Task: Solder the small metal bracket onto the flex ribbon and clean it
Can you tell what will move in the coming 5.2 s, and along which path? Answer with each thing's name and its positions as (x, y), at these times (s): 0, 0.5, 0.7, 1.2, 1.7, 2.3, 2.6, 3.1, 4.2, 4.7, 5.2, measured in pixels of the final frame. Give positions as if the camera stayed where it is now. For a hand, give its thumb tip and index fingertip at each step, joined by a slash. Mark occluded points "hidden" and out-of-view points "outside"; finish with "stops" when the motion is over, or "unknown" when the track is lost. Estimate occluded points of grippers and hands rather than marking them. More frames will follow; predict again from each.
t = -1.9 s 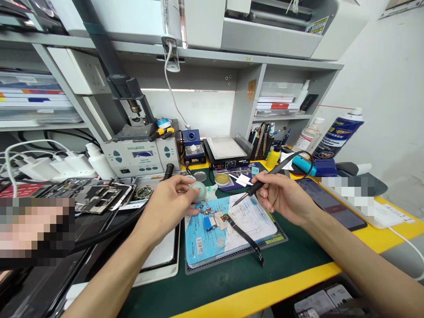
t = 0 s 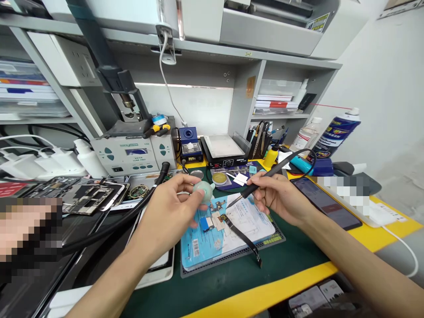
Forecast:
black soldering iron: (259, 181) (261, 182) (260, 184) (257, 188) (254, 190) stops
green and white desoldering wick spool: (203, 193) (211, 197) (211, 195) (214, 202) stops
left hand: (210, 188)/(202, 183) (219, 192)/(211, 190) (216, 190)/(209, 188) (218, 197)/(213, 194) (218, 197)/(212, 196) (218, 197)/(211, 197) (218, 197)/(211, 198) (219, 197)/(212, 198) (221, 198)/(213, 199) (218, 198)/(211, 196) (217, 197)/(211, 196)
right hand: (253, 178)/(252, 184) (255, 176)/(254, 183) (255, 180)/(254, 186) (247, 186)/(253, 192) (244, 191)/(252, 196) (248, 194)/(250, 193) (248, 198)/(249, 197) (248, 199)/(247, 197) (243, 196)/(248, 198) stops

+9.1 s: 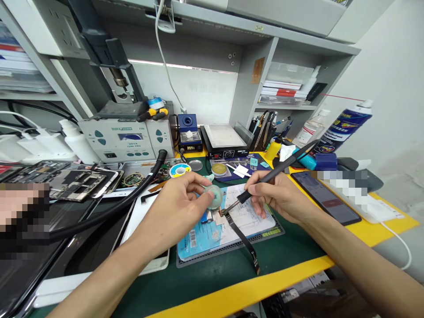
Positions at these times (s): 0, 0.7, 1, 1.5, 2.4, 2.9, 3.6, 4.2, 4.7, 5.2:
black soldering iron: (260, 184) (260, 185) (261, 185) (260, 185) (259, 185) (260, 185) (259, 184) (261, 184) (264, 180) (273, 179)
right hand: (248, 191)/(251, 192) (248, 193)/(251, 193) (247, 192)/(250, 192) (247, 194)/(250, 192) (245, 191)/(248, 191) (245, 193)/(249, 193) (246, 193)/(248, 191) (248, 193)/(250, 193) (251, 186)/(253, 187) (256, 185)/(256, 188)

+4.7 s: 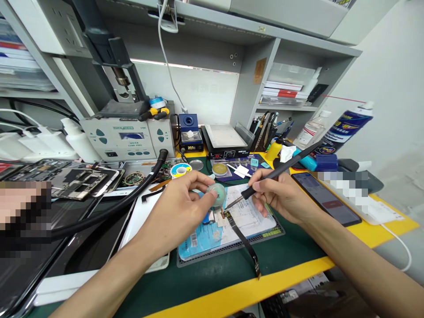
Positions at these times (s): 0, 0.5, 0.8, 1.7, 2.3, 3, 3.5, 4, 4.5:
black soldering iron: (266, 180) (275, 179) (284, 186) (292, 203) (296, 200) (300, 206) (301, 243) (303, 242) (310, 237)
black flex ribbon cable: (244, 240) (244, 240) (244, 240) (244, 240) (244, 240) (244, 240) (244, 240) (240, 246) (242, 251)
right hand: (252, 186)/(254, 187) (257, 185)/(257, 188) (258, 199)/(255, 197) (262, 213)/(254, 213) (259, 209)/(255, 210) (262, 217)/(254, 216) (267, 237)/(258, 236) (269, 237)/(262, 242) (271, 235)/(266, 241)

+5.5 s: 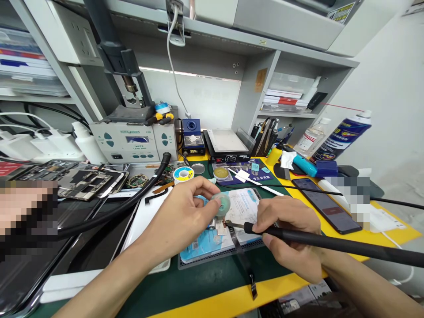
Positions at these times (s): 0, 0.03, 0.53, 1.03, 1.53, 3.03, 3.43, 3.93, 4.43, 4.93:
black soldering iron: (305, 238) (305, 238) (304, 236) (305, 234) (304, 234) (303, 233) (305, 233) (306, 232) (304, 219) (305, 188)
green and white desoldering wick spool: (221, 204) (221, 205) (223, 207) (223, 206) (221, 205) (219, 203) (223, 206) (223, 204) (222, 200) (220, 192)
right hand: (269, 237)/(262, 241) (269, 237)/(262, 241) (267, 235)/(259, 237) (267, 233)/(259, 237) (267, 233)/(257, 235) (265, 233)/(258, 234) (271, 236)/(262, 237) (269, 234)/(260, 234) (268, 220)/(263, 221) (273, 189)/(272, 194)

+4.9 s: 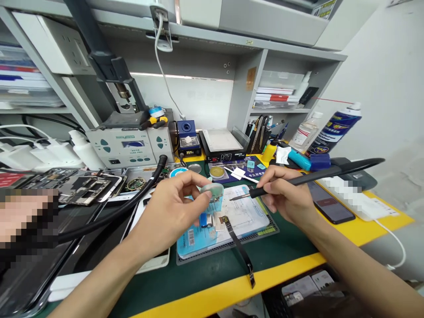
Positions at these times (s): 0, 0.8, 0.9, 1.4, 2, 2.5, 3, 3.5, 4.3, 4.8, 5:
black soldering iron: (293, 182) (293, 183) (288, 186) (293, 209) (291, 216) (291, 226) (289, 231) (291, 233) (289, 237) (290, 238) (290, 230)
green and white desoldering wick spool: (213, 190) (221, 244) (221, 243) (223, 242) (223, 242) (224, 242) (223, 241) (223, 240) stops
left hand: (215, 190)/(210, 191) (205, 267)/(222, 255) (203, 263)/(221, 251) (210, 264)/(221, 250) (212, 264)/(222, 249) (213, 265)/(221, 250) (212, 258)/(222, 248) (212, 257)/(222, 247) (211, 254)/(221, 245) stops
right hand: (264, 185)/(263, 189) (260, 190)/(263, 196) (259, 194)/(259, 198) (259, 217)/(253, 219) (261, 220)/(255, 224) (262, 226)/(254, 228) (263, 228)/(257, 234) (261, 227)/(254, 233) (261, 230)/(253, 233) (261, 231)/(253, 232) (263, 228)/(253, 230)

